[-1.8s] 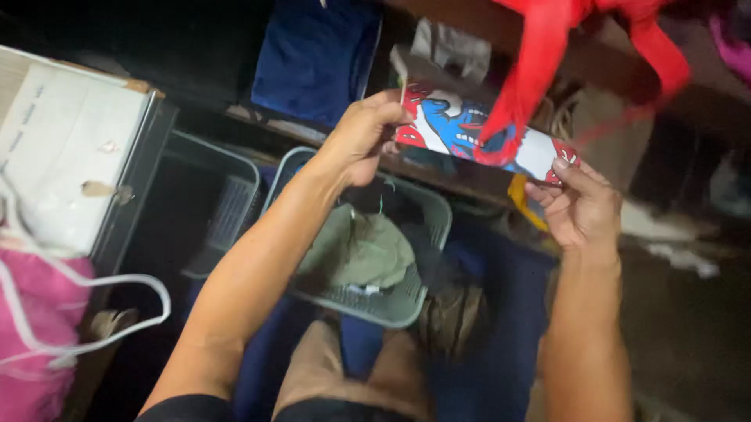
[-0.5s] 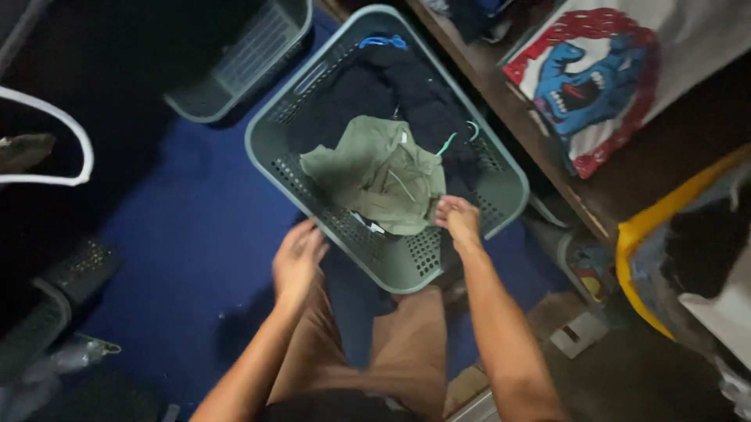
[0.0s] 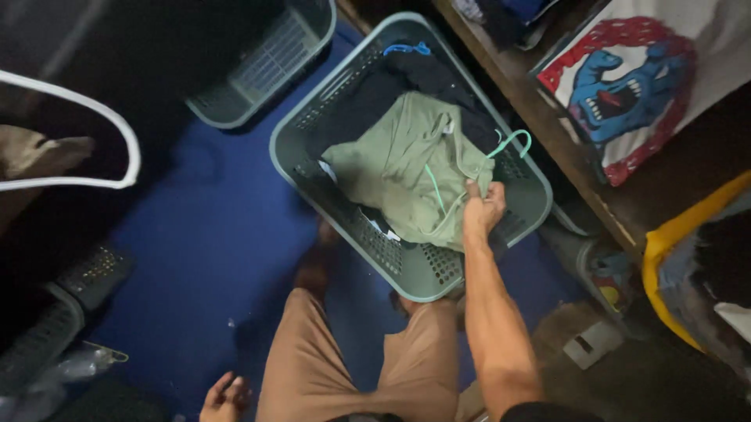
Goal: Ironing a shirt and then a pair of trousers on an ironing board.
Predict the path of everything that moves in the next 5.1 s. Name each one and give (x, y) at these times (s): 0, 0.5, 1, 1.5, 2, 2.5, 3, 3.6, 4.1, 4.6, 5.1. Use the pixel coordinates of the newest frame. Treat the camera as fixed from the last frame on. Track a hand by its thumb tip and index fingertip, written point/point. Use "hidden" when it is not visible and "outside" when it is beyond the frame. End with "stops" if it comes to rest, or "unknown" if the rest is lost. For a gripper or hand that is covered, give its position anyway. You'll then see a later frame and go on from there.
light green trousers: (417, 170) (205, 361) outside outside outside outside outside outside outside outside outside
green wire hanger: (472, 176) (278, 315) (201, 389) outside outside outside outside outside outside outside outside
left hand: (239, 376)/(230, 370) (225, 326)/(119, 304) outside outside outside outside outside outside outside outside outside
right hand: (466, 178)/(477, 183) (277, 364)/(299, 352) outside outside outside outside unknown

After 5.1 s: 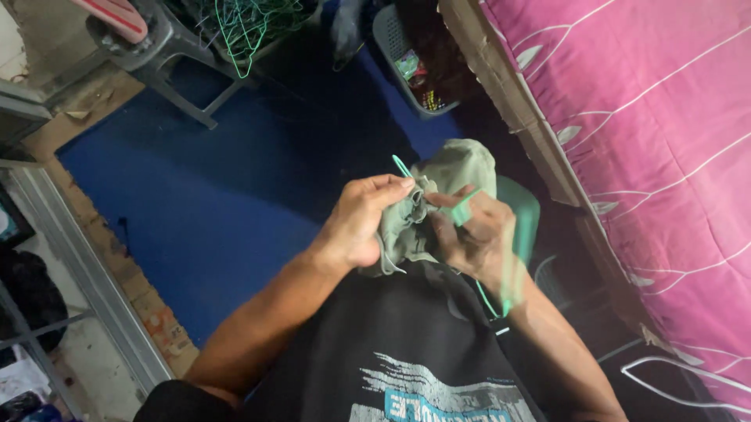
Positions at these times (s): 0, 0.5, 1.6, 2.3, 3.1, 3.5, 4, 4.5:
light green trousers: (432, 202) (392, 197) (301, 89) outside (426, 201) (397, 192) (392, 140) (432, 54)
green wire hanger: (493, 240) (556, 162) outside hidden hidden hidden hidden hidden
left hand: (406, 180)/(414, 187) (308, 134)/(316, 141) (325, 140)/(319, 142) outside (345, 213)/(353, 197) (400, 126)/(424, 82) (324, 117)/(341, 86) unknown
right hand: (438, 215)/(432, 198) (469, 173)/(470, 170) outside (381, 90)/(359, 41) (469, 202)/(478, 195) (460, 195)/(467, 120) (482, 173)/(455, 118) (679, 17)/(655, 5)

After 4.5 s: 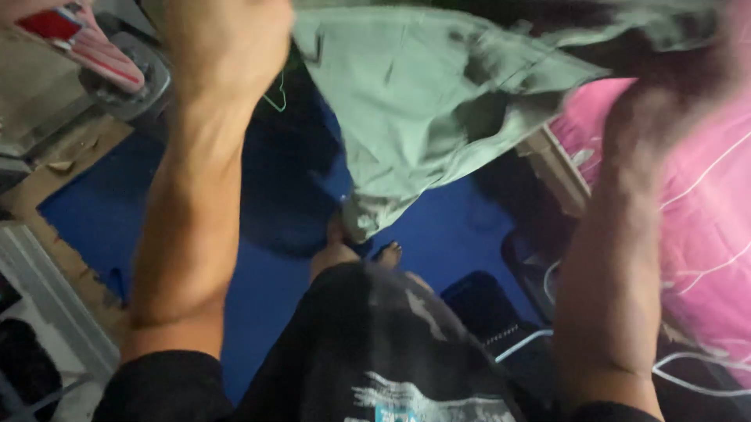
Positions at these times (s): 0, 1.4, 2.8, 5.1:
light green trousers: (434, 100) (666, 153) (586, 106) outside
right hand: (649, 82)/(630, 71) outside (704, 146)/(688, 158) outside

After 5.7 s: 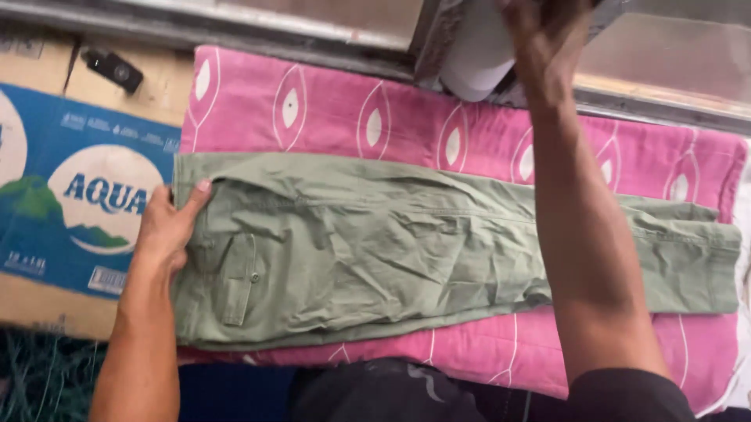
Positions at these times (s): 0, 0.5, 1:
light green trousers: (422, 246) (258, 139) (274, 87)
white spray bottle with blue nozzle: (481, 53) (515, 124) (543, 293)
left hand: (205, 182)/(192, 184) outside outside
right hand: (513, 11)/outside (510, 146)/(516, 52) (513, 265)/(519, 254)

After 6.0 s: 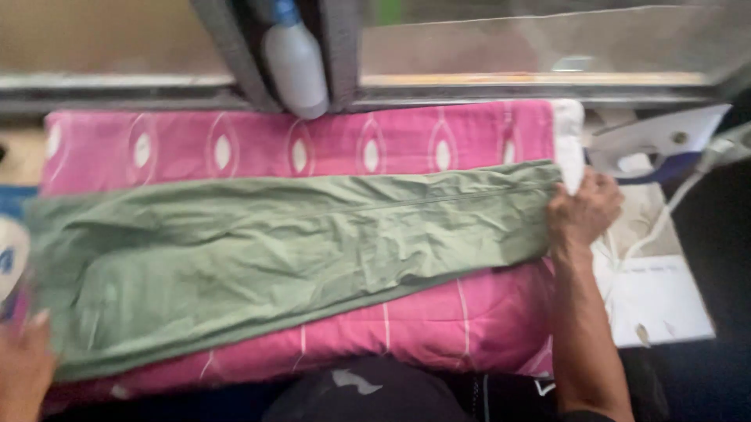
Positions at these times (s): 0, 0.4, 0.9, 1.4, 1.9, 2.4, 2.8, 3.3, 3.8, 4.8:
light green trousers: (299, 260) (322, 253) (308, 266) (296, 306) (322, 257) (298, 258) (293, 217) (319, 251) (343, 250) (313, 273)
left hand: (45, 311)/(16, 318) (27, 251)/(10, 246) (53, 223)/(49, 229) (88, 267)/(72, 278) (249, 325)/(220, 260) (247, 334)/(216, 267) (302, 350)/(293, 315) (496, 184)/(475, 159) (591, 162)/(576, 156) (469, 171)/(449, 143)
right hand: (558, 185)/(577, 175) (339, 183)/(345, 174) (226, 197)/(247, 190) (447, 193)/(469, 185) (626, 212)/(638, 217) (572, 234)/(592, 243) (245, 249)/(238, 203) (618, 219)/(657, 225) (648, 217)/(655, 218) (595, 217)/(616, 202)

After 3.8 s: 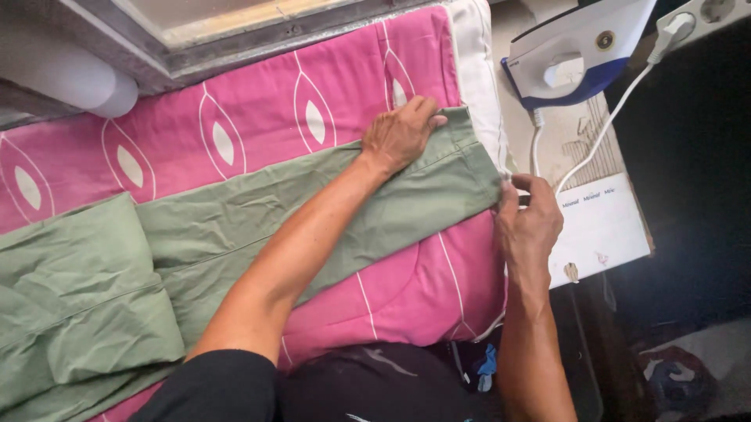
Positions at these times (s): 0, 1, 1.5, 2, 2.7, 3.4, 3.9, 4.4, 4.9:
light green trousers: (194, 270) (159, 309) (186, 228) (153, 272) (140, 298) (120, 267) (129, 265) (129, 265) (94, 290)
white and blue iron: (575, 61) (575, 61) (575, 61) (575, 61) (575, 61) (575, 61) (575, 61) (521, 109) (115, 329)
left hand: (444, 120)/(430, 111) (274, 184)/(238, 153) outside outside (209, 313)/(176, 275) (385, 154)/(374, 145) (338, 246)/(324, 203) (202, 292)/(178, 258) (121, 212)/(110, 207)
right hand: (498, 185)/(507, 182) (438, 200)/(456, 180) outside outside (379, 215)/(419, 184) (424, 225)/(441, 232) (580, 116)/(637, 115) (493, 93)/(515, 67) (155, 297)/(203, 291)

